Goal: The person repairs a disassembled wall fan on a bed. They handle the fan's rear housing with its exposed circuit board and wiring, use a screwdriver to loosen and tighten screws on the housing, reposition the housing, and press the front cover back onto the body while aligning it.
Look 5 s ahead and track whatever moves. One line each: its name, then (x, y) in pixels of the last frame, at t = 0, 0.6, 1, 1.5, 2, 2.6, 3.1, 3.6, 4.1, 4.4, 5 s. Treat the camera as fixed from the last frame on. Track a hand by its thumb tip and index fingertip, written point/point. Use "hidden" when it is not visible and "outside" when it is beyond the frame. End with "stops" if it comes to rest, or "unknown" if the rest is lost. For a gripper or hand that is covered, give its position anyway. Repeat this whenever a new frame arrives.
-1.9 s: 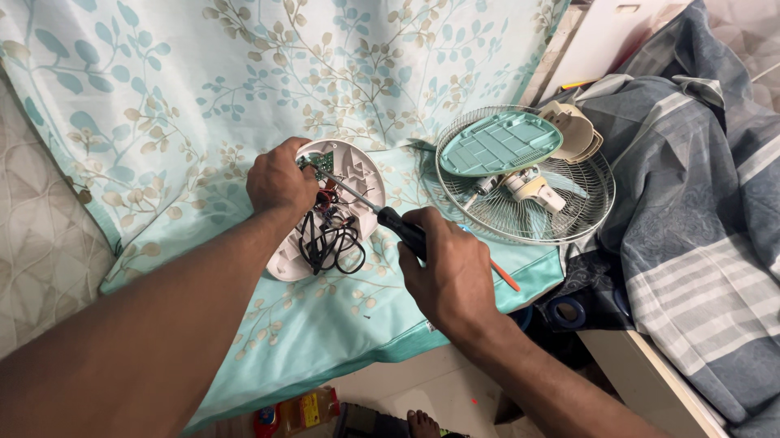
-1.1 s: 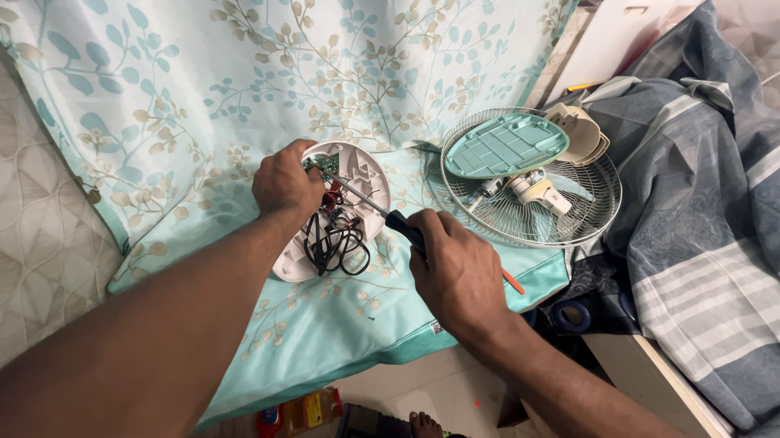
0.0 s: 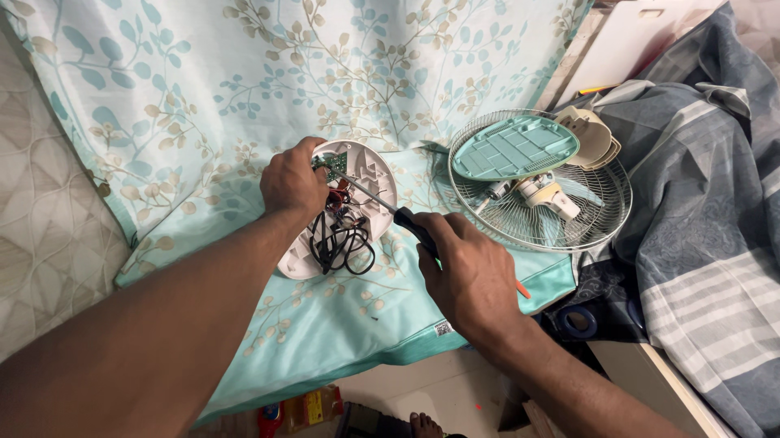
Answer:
right hand: (422, 250)/(419, 222) (433, 225)/(419, 237) (427, 262)/(415, 224) (433, 223)/(416, 228) (426, 270)/(424, 230) (427, 229)/(418, 246) (425, 263)/(425, 231) (425, 225)/(417, 239) (421, 255)/(422, 219) (404, 250)/(415, 230) (399, 256)/(417, 230)

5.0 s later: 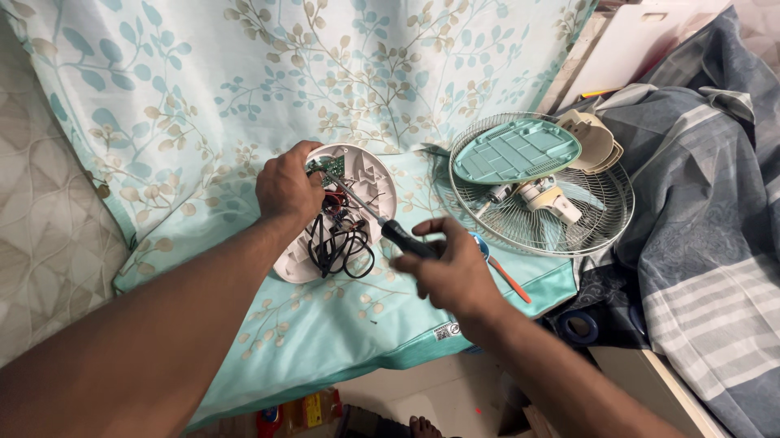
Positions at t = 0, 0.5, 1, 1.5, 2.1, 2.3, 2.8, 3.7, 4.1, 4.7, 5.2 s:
black-handled screwdriver: (388, 226) (386, 227) (395, 221) (384, 219) (390, 226) (390, 224) (387, 225) (385, 224) (388, 221) (399, 214) (395, 221)
right hand: (397, 261)/(415, 235) (420, 237)/(405, 245) (415, 256)/(420, 223) (412, 225)/(406, 244) (405, 250)/(417, 241) (409, 240)/(407, 244) (402, 247)/(409, 243) (394, 252)/(414, 234) (400, 237)/(405, 250) (410, 241)/(420, 227) (416, 230)/(410, 242)

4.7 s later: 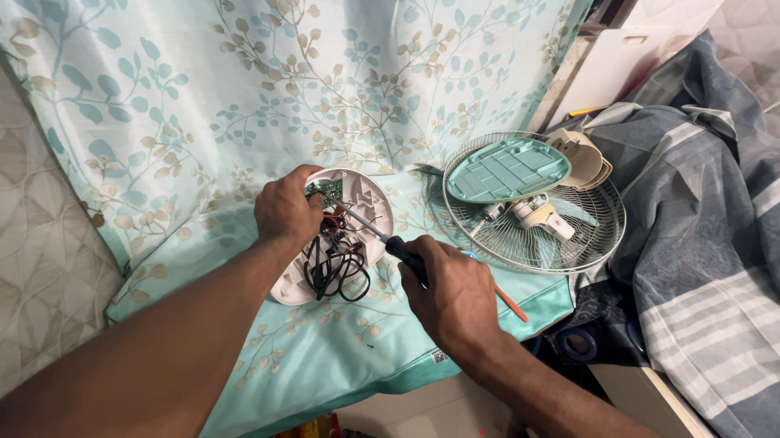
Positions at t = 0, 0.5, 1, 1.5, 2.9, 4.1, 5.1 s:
black-handled screwdriver: (391, 243) (388, 250) (387, 252) (387, 252) (462, 249) (430, 290) (373, 317)
left hand: (320, 199)/(318, 172) (319, 199)/(316, 172) (319, 201)/(318, 174) (319, 201)/(317, 174) (359, 229)/(334, 213) (386, 297)/(388, 307) (346, 323)/(351, 337)
right hand: (402, 270)/(412, 256) (408, 259)/(403, 270) (396, 280)/(411, 262) (398, 271)/(405, 272) (466, 268)/(468, 260) (456, 288)/(440, 273) (403, 313)/(391, 297)

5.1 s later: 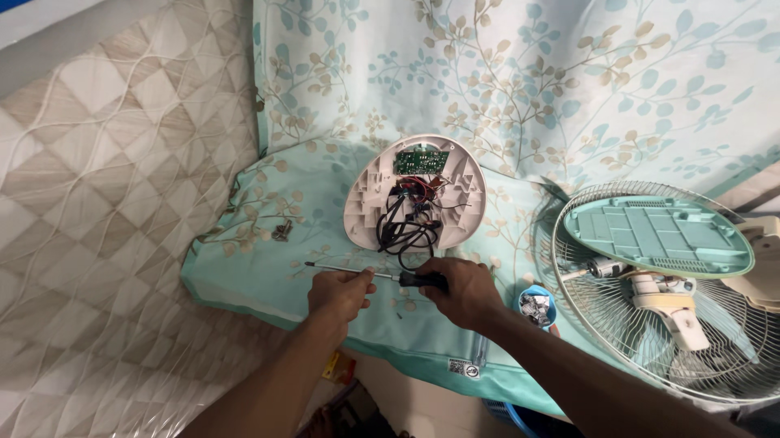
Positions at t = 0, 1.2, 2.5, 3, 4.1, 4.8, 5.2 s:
left hand: (372, 271)/(370, 286) (359, 272)/(358, 283) (403, 191)/(395, 179) (393, 193)/(383, 171) (600, 208)/(587, 173) (709, 266)/(707, 227) (703, 266)/(699, 237)
right hand: (424, 293)/(422, 273) (405, 290)/(402, 275) (422, 192)/(434, 178) (418, 195)/(430, 180) (624, 206)/(628, 192) (734, 275)/(742, 231) (730, 283)/(727, 240)

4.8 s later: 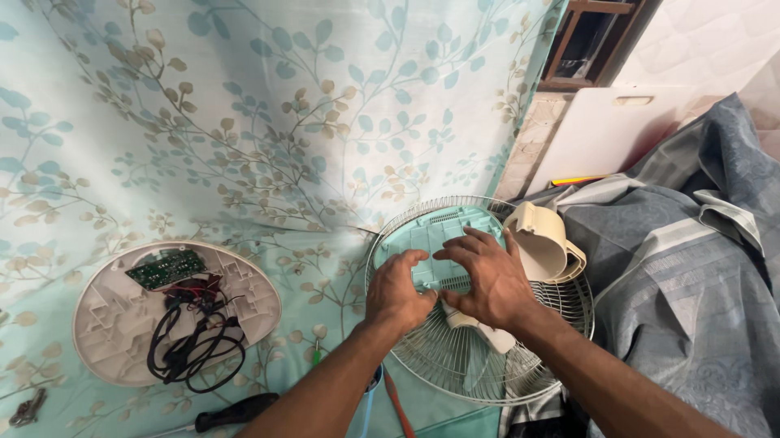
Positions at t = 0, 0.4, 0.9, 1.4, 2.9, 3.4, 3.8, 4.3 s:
mint-green vented oval cover: (441, 247) (441, 248) (439, 249) (443, 238) (360, 211) (313, 222) (256, 255) (210, 307)
left hand: (434, 292)/(423, 254) (432, 293)/(424, 264) (427, 298)/(426, 281) (426, 267)/(423, 258) (313, 226)/(273, 220) (248, 276)/(231, 271) (156, 333)/(123, 327) (52, 411)/(12, 396)
right hand: (445, 298)/(439, 252) (451, 304)/(439, 262) (455, 302)/(440, 276) (453, 271)/(440, 251) (401, 194)/(399, 187) (371, 218)/(368, 210) (282, 257)/(281, 248) (207, 338)/(219, 311)

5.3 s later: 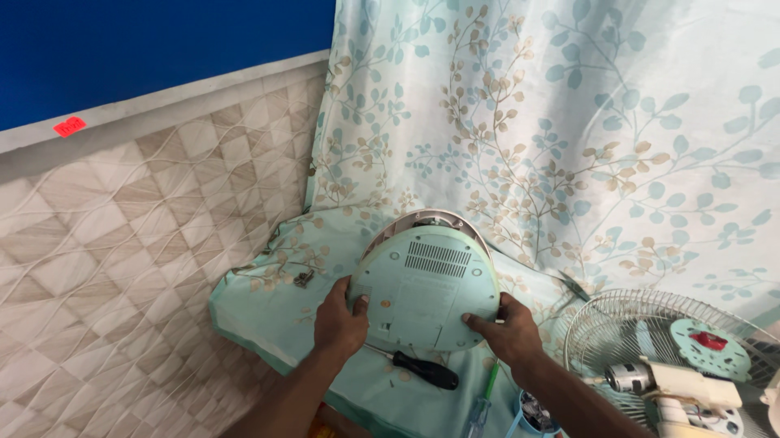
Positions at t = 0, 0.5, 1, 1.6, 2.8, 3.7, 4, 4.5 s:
mint-green vented oval cover: (424, 288) (428, 295) (438, 294) (438, 289) (424, 292) (414, 265) (416, 259) (417, 255)
left hand: (365, 296)/(352, 276) (369, 304)/(356, 285) (377, 302)/(363, 281) (377, 294)/(362, 272) (367, 298)/(356, 279) (361, 275)/(348, 254) (365, 268)/(351, 248) (368, 262)/(355, 245)
right hand: (466, 319)/(475, 306) (470, 326)/(481, 314) (480, 325)/(491, 311) (479, 322)/(492, 310) (463, 325)/(480, 317) (449, 293)/(479, 266) (451, 288)/(480, 258) (452, 284)/(482, 255)

